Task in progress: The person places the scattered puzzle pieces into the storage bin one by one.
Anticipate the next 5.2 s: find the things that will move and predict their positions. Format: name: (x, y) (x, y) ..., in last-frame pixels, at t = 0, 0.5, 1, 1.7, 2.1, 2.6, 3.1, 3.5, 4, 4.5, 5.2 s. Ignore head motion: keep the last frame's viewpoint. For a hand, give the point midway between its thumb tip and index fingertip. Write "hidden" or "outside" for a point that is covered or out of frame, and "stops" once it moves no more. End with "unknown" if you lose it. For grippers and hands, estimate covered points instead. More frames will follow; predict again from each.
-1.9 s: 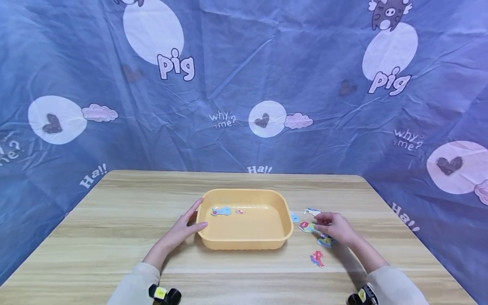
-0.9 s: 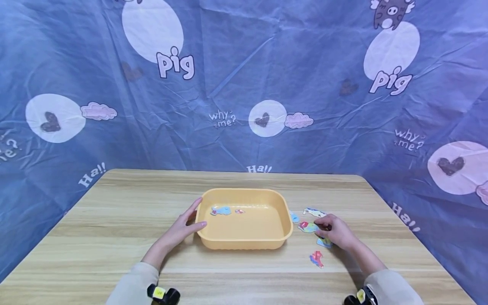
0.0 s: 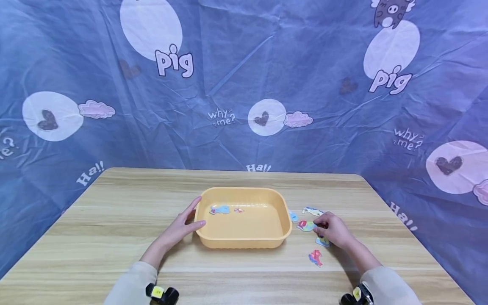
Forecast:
green and red mermaid puzzle piece: (307, 225) (306, 224) (306, 222) (307, 211) (306, 204) (299, 196) (284, 189) (275, 187) (262, 188) (255, 190) (251, 197)
right hand: (321, 229) (320, 227) (321, 226) (323, 216) (321, 208) (313, 200) (298, 193) (288, 192) (275, 193) (267, 195) (262, 202)

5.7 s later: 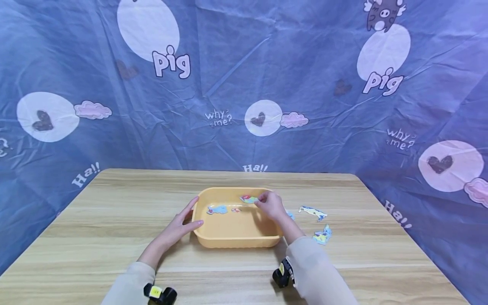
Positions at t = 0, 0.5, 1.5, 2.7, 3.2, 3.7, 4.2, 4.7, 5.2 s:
green and red mermaid puzzle piece: (249, 199) (250, 202) (252, 206) stops
right hand: (261, 204) (263, 207) (267, 210) (262, 197) (262, 188) (273, 181) (287, 190) (300, 205) (313, 226)

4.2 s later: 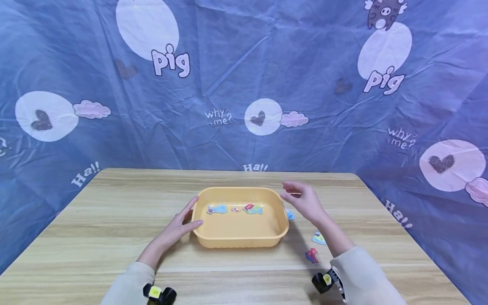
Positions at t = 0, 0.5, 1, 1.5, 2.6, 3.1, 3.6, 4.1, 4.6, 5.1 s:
red and purple puzzle piece: (312, 255) (312, 255) (312, 255) (312, 255) (312, 255) (310, 254) (310, 254) (309, 253) (308, 250) (306, 247)
right hand: (287, 190) (301, 205) (313, 226) (320, 239) (319, 255) (318, 254) (318, 254) (318, 252) (319, 251) (317, 247)

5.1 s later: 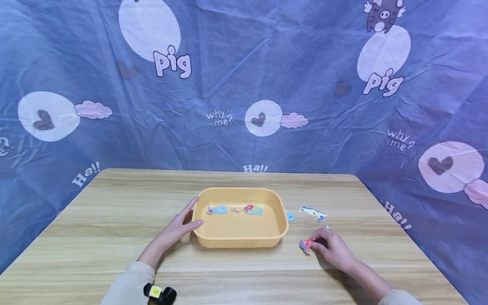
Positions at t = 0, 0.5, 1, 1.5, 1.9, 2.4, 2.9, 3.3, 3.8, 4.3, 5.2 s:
red and purple puzzle piece: (306, 247) (306, 235) (306, 225) (304, 211) (298, 204) (288, 196) (274, 191) (265, 189) (253, 189) (240, 193) (219, 196)
right hand: (317, 247) (316, 236) (316, 227) (314, 214) (308, 206) (297, 199) (283, 194) (275, 192) (263, 192) (249, 196) (228, 199)

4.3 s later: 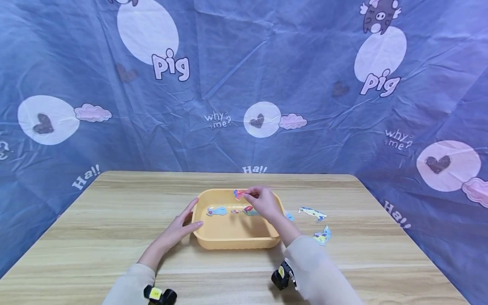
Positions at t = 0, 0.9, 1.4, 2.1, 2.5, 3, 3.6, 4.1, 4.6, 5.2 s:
red and purple puzzle piece: (239, 194) (218, 197) (213, 199) (212, 204) (211, 209) (211, 212) (210, 215) (210, 219) stops
right hand: (248, 197) (227, 200) (222, 201) (221, 207) (221, 211) (221, 215) (220, 217) (219, 218) (218, 217) (218, 208)

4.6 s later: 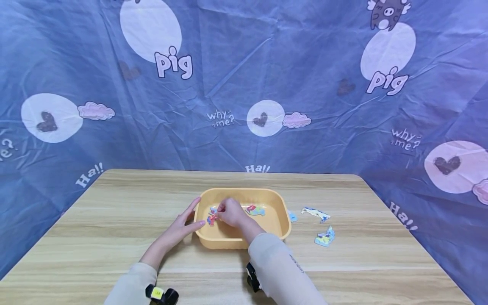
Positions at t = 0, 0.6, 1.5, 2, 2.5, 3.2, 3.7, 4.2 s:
right hand: (220, 217) (220, 208) (260, 189) (283, 190) (296, 194) (300, 208) (301, 215) (299, 220)

